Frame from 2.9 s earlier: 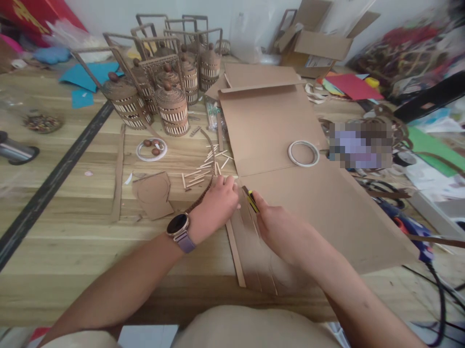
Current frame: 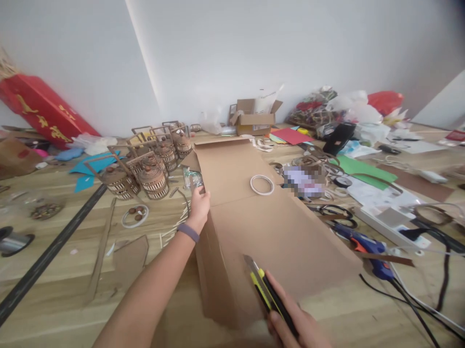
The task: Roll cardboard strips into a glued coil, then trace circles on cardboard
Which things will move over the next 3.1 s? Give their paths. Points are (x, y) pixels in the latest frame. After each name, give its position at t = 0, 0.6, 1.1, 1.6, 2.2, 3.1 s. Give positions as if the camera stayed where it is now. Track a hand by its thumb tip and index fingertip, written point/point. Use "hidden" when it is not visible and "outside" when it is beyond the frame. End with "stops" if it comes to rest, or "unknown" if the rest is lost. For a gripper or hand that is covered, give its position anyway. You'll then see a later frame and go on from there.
yellow and black utility knife: (269, 295) (275, 275) (243, 242) (225, 229) (226, 227) (236, 234)
large brown cardboard sheet: (258, 220) (254, 211) (248, 214) stops
left hand: (210, 186)/(206, 185) (216, 217)/(212, 206) (210, 231)/(213, 223) (214, 229)/(214, 222) (214, 231)/(214, 222) (211, 233)/(215, 221)
right hand: (272, 302)/(259, 271) (272, 273)/(266, 248) (249, 248)/(236, 233) (231, 233)/(222, 227) stops

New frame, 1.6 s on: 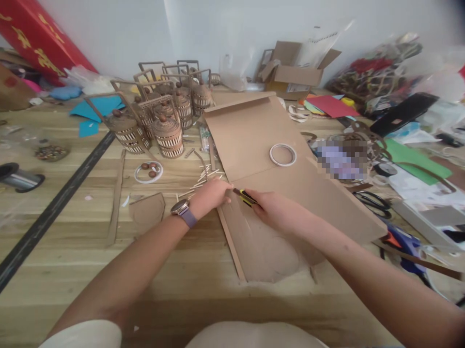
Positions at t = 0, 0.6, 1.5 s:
yellow and black utility knife: (248, 199) (249, 197) (259, 206)

